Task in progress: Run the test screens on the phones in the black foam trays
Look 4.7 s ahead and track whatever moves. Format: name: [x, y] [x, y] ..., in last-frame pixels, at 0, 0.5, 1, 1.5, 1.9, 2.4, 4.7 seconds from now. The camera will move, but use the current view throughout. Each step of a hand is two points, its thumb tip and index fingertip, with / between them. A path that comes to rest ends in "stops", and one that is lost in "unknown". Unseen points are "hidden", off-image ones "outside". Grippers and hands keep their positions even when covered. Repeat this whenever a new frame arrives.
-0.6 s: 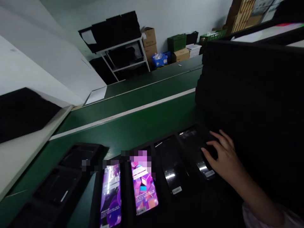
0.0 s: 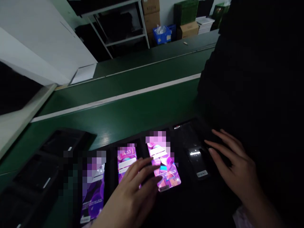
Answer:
left hand: [150, 189]/[163, 183] [144, 168]/[148, 147] [84, 180]/[83, 160] [87, 188]/[80, 160] [63, 177]/[66, 156] [73, 209]/[72, 168] [69, 177]/[77, 163]
right hand: [210, 148]/[204, 142] [206, 154]/[198, 156] [183, 162]/[175, 155] [123, 187]/[122, 168] [119, 199]/[115, 192] [117, 211]/[114, 206] [166, 181]/[160, 180]

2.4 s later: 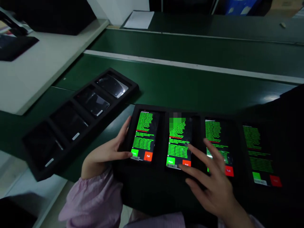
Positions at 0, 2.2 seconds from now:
left hand: [135, 149]/[130, 114] [136, 122]/[134, 113]
right hand: [189, 173]/[181, 167] [240, 174]/[227, 169]

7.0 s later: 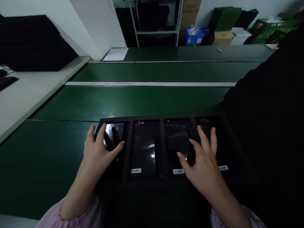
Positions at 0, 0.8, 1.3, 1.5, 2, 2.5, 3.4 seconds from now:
left hand: [119, 136]/[105, 124] [102, 131]/[82, 120] [103, 131]/[87, 121] [103, 132]/[87, 121] [101, 132]/[86, 122] [103, 140]/[92, 124] [93, 137]/[98, 125]
right hand: [178, 149]/[186, 140] [220, 141]/[222, 139] [217, 143]/[220, 138] [220, 143]/[219, 138] [229, 153]/[218, 154] [196, 159]/[187, 152] [155, 161]/[149, 150]

